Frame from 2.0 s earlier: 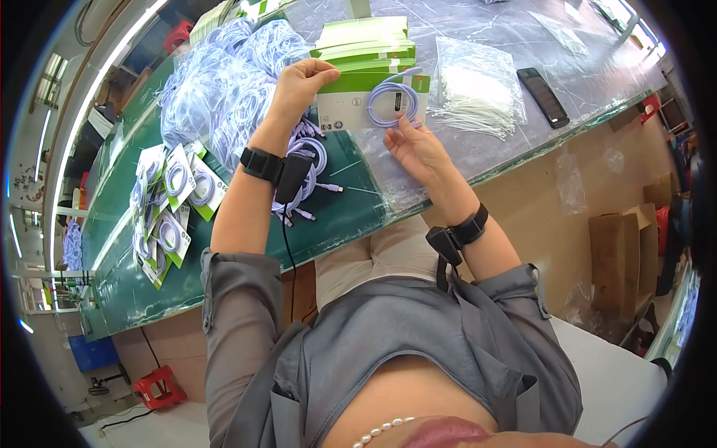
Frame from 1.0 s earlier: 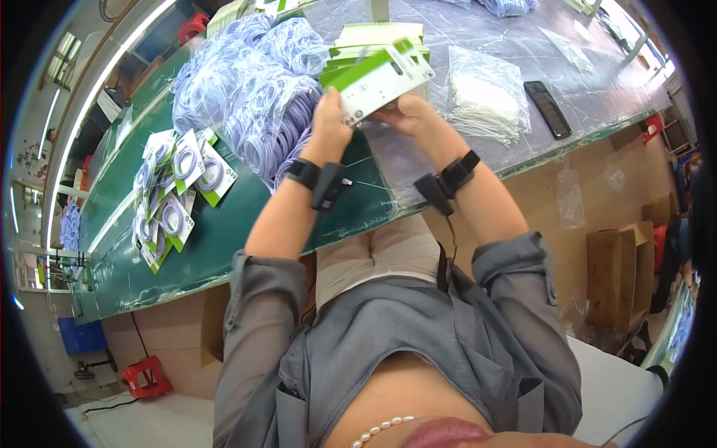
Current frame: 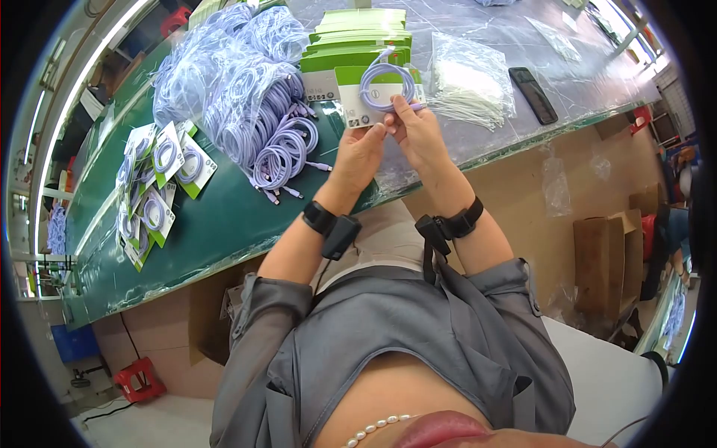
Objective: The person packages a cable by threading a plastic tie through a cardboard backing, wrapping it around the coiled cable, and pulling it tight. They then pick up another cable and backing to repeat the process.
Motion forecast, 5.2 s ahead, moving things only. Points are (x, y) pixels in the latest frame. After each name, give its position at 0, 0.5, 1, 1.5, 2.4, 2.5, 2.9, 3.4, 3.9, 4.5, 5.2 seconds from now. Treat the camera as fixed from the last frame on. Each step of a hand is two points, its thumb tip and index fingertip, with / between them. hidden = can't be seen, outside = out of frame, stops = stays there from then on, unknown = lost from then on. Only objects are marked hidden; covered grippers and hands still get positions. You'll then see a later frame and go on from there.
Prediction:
green and white backing card: (379, 95) (384, 108) (381, 118) (374, 121) (381, 132) (379, 133) (377, 133) (375, 132) (378, 122) (387, 107) (391, 90)
coiled purple cable: (387, 87) (379, 108) (378, 118) (367, 123) (381, 126) (378, 127) (374, 129) (372, 127) (369, 115) (368, 100) (370, 87)
white zip tie: hidden hidden hidden hidden hidden hidden hidden hidden hidden (466, 113) (398, 124)
left hand: (369, 113)/(381, 105) (368, 120)/(375, 123) (364, 129)/(370, 123) (357, 127)/(364, 121) (370, 143)/(370, 133) (368, 144)/(367, 134) (363, 143)/(363, 130) (373, 142)/(365, 122) (371, 124)/(367, 109) (368, 108)/(367, 94) (363, 99)/(370, 95)
right hand: (397, 98)/(392, 102) (390, 108)/(406, 92) (394, 111)/(397, 101) (391, 130)/(392, 113) (392, 151)/(393, 141) (391, 152)/(391, 142) (393, 151)/(389, 141) (389, 149)/(386, 138) (471, 120)/(472, 115) (456, 111)/(458, 108) (407, 127)/(409, 125)

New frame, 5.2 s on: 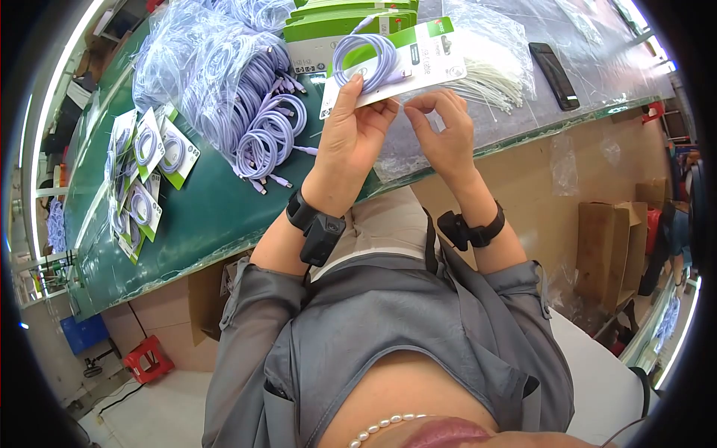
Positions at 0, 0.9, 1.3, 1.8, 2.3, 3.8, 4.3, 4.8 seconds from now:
green and white backing card: (392, 66) (388, 67) (384, 57) (357, 52) (353, 45) (410, 96) (396, 99) (435, 146)
coiled purple cable: (365, 62) (361, 64) (358, 63) (340, 54) (333, 55) (398, 88) (392, 97) (470, 156)
white zip tie: (401, 106) (391, 104) (381, 106) (372, 103) (366, 102) (404, 117) (393, 127) (401, 108)
left hand: (357, 77)/(367, 71) (349, 79)/(363, 74) (345, 80)/(361, 75) (329, 76)/(340, 71) (328, 77)/(341, 72) (387, 113)/(391, 101) (382, 123)/(385, 106) (415, 175)/(413, 143)
right hand: (411, 111)/(415, 108) (401, 113)/(404, 111) (399, 114)/(403, 113) (393, 116)/(398, 117) (390, 116)/(395, 116) (431, 141)/(424, 128) (421, 145)/(407, 132) (420, 152)/(423, 141)

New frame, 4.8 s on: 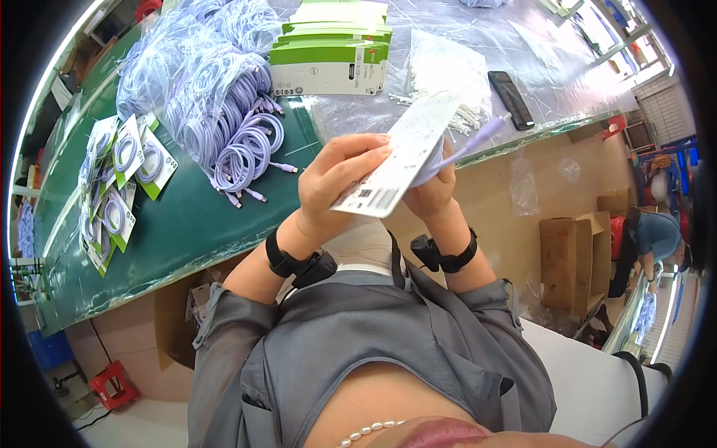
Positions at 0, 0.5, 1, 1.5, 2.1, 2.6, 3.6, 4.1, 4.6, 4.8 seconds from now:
green and white backing card: (403, 155) (389, 122) (361, 62) (346, 59) (425, 139) (431, 157) (369, 82) (364, 96) stops
coiled purple cable: (432, 164) (403, 142) (378, 97) (363, 97) (487, 199) (450, 160) (378, 99) (370, 103) (373, 105) (375, 105)
white zip tie: (375, 123) (386, 100) hidden hidden hidden hidden hidden (385, 122) (384, 123) hidden
left hand: (386, 178)/(386, 148) (382, 164)/(373, 128) (348, 117)/(332, 87) (331, 100)/(323, 72) (381, 155)/(395, 133) (393, 168)/(403, 140) (358, 112)/(358, 100) (358, 122)/(355, 101) stops
right hand: (389, 163)/(393, 151) (386, 153)/(383, 147) (371, 114)/(364, 113) (361, 118)/(363, 92) (338, 182)/(328, 145) unknown

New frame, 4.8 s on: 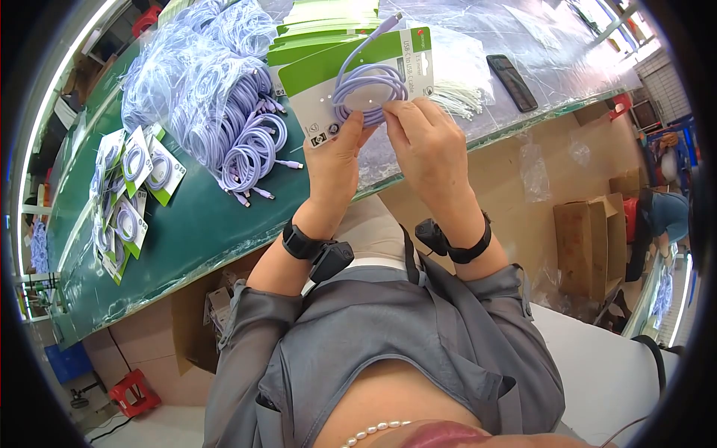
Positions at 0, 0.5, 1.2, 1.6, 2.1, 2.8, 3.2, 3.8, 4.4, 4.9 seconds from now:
green and white backing card: (361, 83) (364, 88) (359, 99) (351, 99) (372, 120) (356, 103) (349, 94) (351, 122) (355, 128) (358, 144)
coiled purple cable: (370, 93) (378, 97) (363, 104) (346, 105) (367, 125) (339, 109) (339, 97) (344, 121) (347, 128) (354, 138)
white zip tie: hidden hidden hidden hidden hidden (359, 134) (354, 126) (357, 142) (361, 150) hidden
left hand: (357, 114)/(348, 93) (365, 119)/(357, 106) (356, 132)/(355, 123) (334, 128)/(342, 113) (352, 145)/(365, 127) (329, 134)/(345, 115) (316, 125)/(332, 108) (334, 148)/(338, 127) (346, 156)/(342, 129) (348, 152)/(357, 143)
right hand: (392, 117)/(391, 107) (392, 113)/(393, 105) (372, 117)/(378, 117) (427, 105)/(425, 95) (399, 146)/(404, 118) (368, 134)/(369, 111) (379, 135)/(383, 122) (380, 152)/(377, 136) (389, 151)/(382, 139) (388, 163)/(365, 156)

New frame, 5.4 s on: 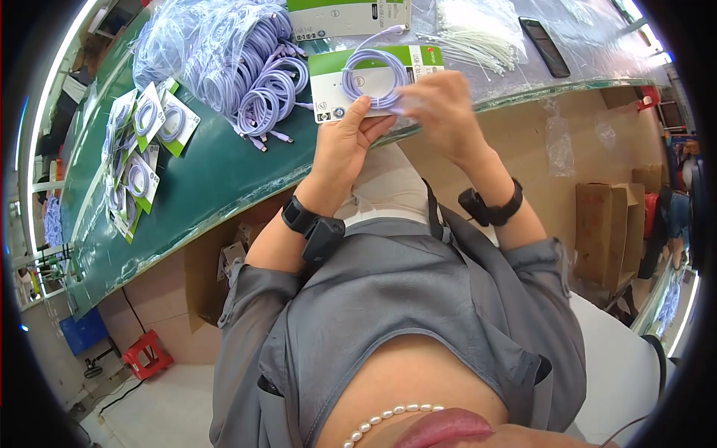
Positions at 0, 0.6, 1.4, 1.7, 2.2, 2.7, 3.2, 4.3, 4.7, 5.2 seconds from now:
green and white backing card: (376, 83) (394, 95) (372, 91) (374, 111) (372, 102) (359, 99) (360, 96) (379, 106) (377, 104) (353, 80)
coiled purple cable: (375, 80) (393, 93) (372, 103) (384, 123) (385, 112) (387, 109) (381, 99) (394, 120) (391, 113) (370, 80)
white zip tie: hidden (391, 122) hidden hidden hidden hidden hidden (397, 94) (391, 87) hidden
left hand: (363, 97)/(372, 89) (370, 119)/(384, 108) (300, 99)/(332, 85) (345, 119)/(359, 113) (360, 122)/(362, 106) (368, 127)/(362, 107) (378, 124)/(377, 110) (367, 133)/(369, 113) (366, 126)/(367, 105) (355, 102)/(356, 87)
right hand: (421, 104)/(407, 88) (388, 124)/(386, 95) (415, 79)/(398, 81) (411, 88)/(397, 94) (409, 88)/(408, 81) (406, 98)/(411, 83) (396, 85)/(392, 77) (402, 101)/(388, 86) (395, 106)/(389, 91) (415, 109)/(415, 90)

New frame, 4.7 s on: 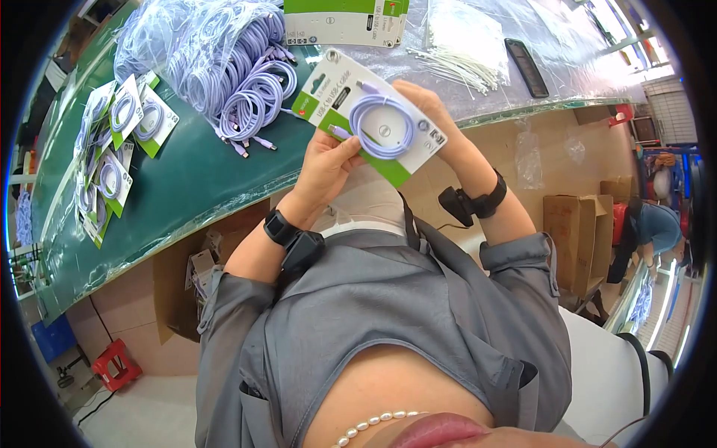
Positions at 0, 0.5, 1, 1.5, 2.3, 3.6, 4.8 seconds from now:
green and white backing card: (369, 116) (348, 91) (365, 106) (364, 110) (359, 113) (351, 31) (351, 35)
coiled purple cable: (382, 127) (366, 92) (382, 107) (380, 109) (376, 108) hidden hidden
white zip tie: (385, 101) hidden hidden hidden hidden (396, 44) (396, 49)
left hand: (357, 138)/(358, 117) (348, 113)/(350, 97) (358, 129)/(367, 120) (354, 127)/(367, 114) (354, 134)/(359, 117) (334, 71)/(346, 73) (337, 79)/(345, 78)
right hand: (388, 119)/(384, 104) (407, 125)/(410, 106) (381, 131)/(379, 124) (388, 146)/(375, 124) (416, 128)/(415, 113) (429, 99)/(432, 95) (419, 99)/(422, 96)

